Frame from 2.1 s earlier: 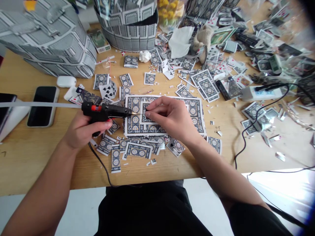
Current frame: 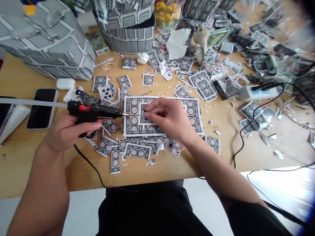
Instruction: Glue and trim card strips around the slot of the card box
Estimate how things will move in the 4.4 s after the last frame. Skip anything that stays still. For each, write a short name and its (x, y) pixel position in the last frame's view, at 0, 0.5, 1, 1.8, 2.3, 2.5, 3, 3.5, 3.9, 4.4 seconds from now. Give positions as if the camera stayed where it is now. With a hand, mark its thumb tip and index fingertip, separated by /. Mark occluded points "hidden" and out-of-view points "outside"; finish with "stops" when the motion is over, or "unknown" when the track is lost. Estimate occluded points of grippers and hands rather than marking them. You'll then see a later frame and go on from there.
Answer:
black hot glue gun: (90, 111) (81, 107) (91, 107) (99, 110) (91, 107) (92, 106) (94, 108) (98, 110) (99, 111) (71, 116)
short narrow card strip: hidden hidden hidden hidden hidden hidden (158, 119) (160, 119) (160, 120) (168, 122)
left hand: (102, 123)/(98, 126) (96, 121)/(97, 122) (103, 119)/(106, 122) (110, 122)/(112, 124) (104, 120)/(106, 122) (105, 120)/(107, 122) (107, 122)/(108, 123) (111, 124)/(111, 122) (112, 126)/(113, 123) (81, 132)/(87, 140)
right hand: (144, 115)/(147, 113) (146, 116)/(145, 114) (136, 119)/(147, 112) (133, 119)/(148, 114) (145, 114)/(149, 114) (155, 122)/(154, 121) (166, 124)/(160, 121) (179, 120)/(167, 118) (175, 121)/(166, 122) (189, 128)/(180, 129)

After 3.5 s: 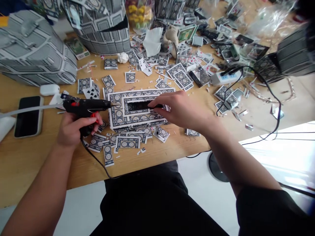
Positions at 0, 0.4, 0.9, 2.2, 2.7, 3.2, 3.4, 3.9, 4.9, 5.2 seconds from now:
black hot glue gun: (83, 107) (84, 108) (57, 113) (41, 159) stops
black-handled scissors: hidden hidden hidden (78, 124) (78, 124) (78, 124) (78, 124) (78, 124) (83, 120) (84, 120)
left hand: (97, 118)/(98, 118) (99, 120)/(100, 119) (68, 125)/(75, 133) unknown
right hand: (158, 107)/(148, 108) (155, 109)/(148, 111) (163, 110)/(158, 113) (148, 143)/(144, 146) (140, 175)/(135, 174) (131, 200)/(127, 180) (131, 201)/(128, 181) (134, 199)/(135, 176) (169, 145)/(170, 147) (170, 131)/(169, 131)

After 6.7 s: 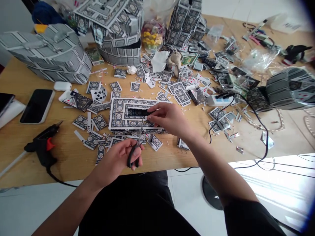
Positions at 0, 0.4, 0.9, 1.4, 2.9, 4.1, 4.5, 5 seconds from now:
black-handled scissors: (136, 147) (137, 143) (142, 137) (142, 136) (144, 134) stops
left hand: (143, 147)/(143, 151) (145, 143)/(143, 150) (150, 139)/(146, 143) (151, 140)/(148, 141) (152, 139)/(150, 139) stops

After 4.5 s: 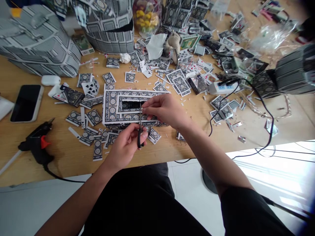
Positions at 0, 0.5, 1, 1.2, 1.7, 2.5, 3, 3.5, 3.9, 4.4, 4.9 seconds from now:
black-handled scissors: (140, 127) (140, 127) (140, 128) (140, 128) (140, 128) (140, 128) (145, 138) (109, 152) (88, 145) (86, 141) (84, 141)
left hand: (149, 131)/(148, 132) (149, 132)/(148, 132) (148, 132)/(148, 132) (147, 132)/(147, 132) (147, 132)/(147, 132) (148, 133)/(148, 133) (152, 143)/(151, 139) (115, 159)/(111, 148) (82, 151)/(84, 139) (82, 147)/(80, 137) (112, 150)/(115, 143)
right hand: (142, 112)/(142, 110) (141, 112)/(143, 110) (142, 111)/(142, 110) (142, 111)/(143, 110) (142, 112)/(143, 110) (142, 111)/(142, 111) (142, 110)/(145, 108) (185, 103)/(183, 103) (183, 119)/(180, 121) (134, 146)/(127, 141) (137, 146)/(128, 146)

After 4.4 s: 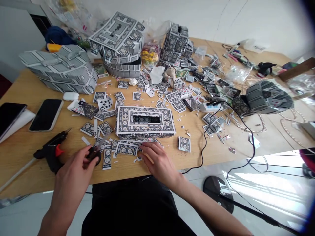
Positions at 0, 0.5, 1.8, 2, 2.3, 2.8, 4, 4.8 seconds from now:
long thin white card strip: hidden hidden (142, 149) (148, 147) (154, 132) (156, 123) (155, 124) (166, 121)
left hand: (95, 156)/(92, 146) (123, 158)/(126, 151) (147, 153)/(145, 158) (147, 149)/(146, 148) (140, 139)/(140, 135) (150, 123)/(152, 120) (96, 155)/(92, 152) (107, 169)/(99, 163)
right hand: (142, 154)/(136, 149) (145, 155)/(137, 155) (147, 155)/(146, 153) (155, 149)/(151, 149) (168, 130)/(164, 130) (165, 124)/(162, 125) (164, 124)/(161, 125) (173, 122)/(171, 121)

